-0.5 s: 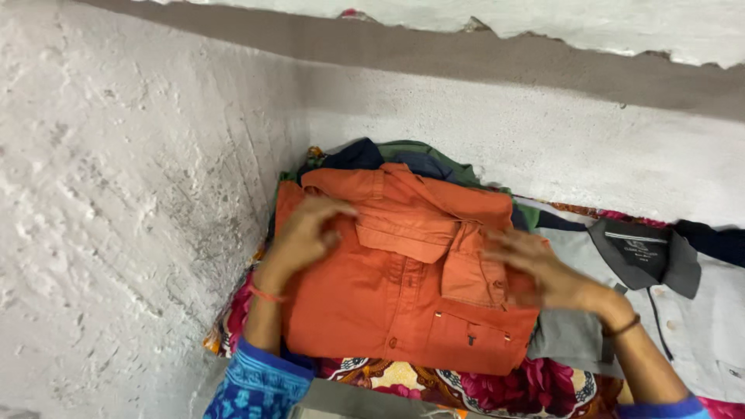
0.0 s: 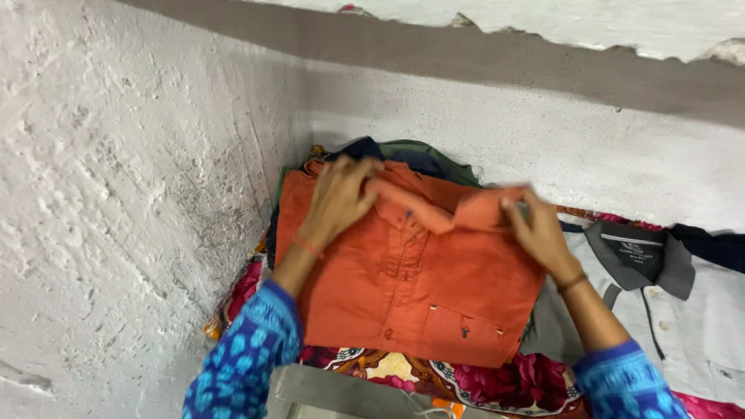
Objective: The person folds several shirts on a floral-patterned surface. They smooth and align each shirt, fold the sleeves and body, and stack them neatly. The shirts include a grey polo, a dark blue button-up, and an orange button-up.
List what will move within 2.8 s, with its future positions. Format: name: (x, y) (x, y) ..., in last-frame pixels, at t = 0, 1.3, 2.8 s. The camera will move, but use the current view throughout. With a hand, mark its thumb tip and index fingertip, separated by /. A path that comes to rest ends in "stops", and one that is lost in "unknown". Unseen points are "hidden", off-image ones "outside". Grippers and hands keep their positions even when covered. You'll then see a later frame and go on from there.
orange button-up shirt: (405, 268) (402, 264) (415, 248)
left hand: (372, 187)/(376, 172) (314, 178)/(310, 173) (408, 223)/(414, 270)
right hand: (503, 202)/(506, 204) (416, 203)/(418, 173) (473, 238)/(457, 282)

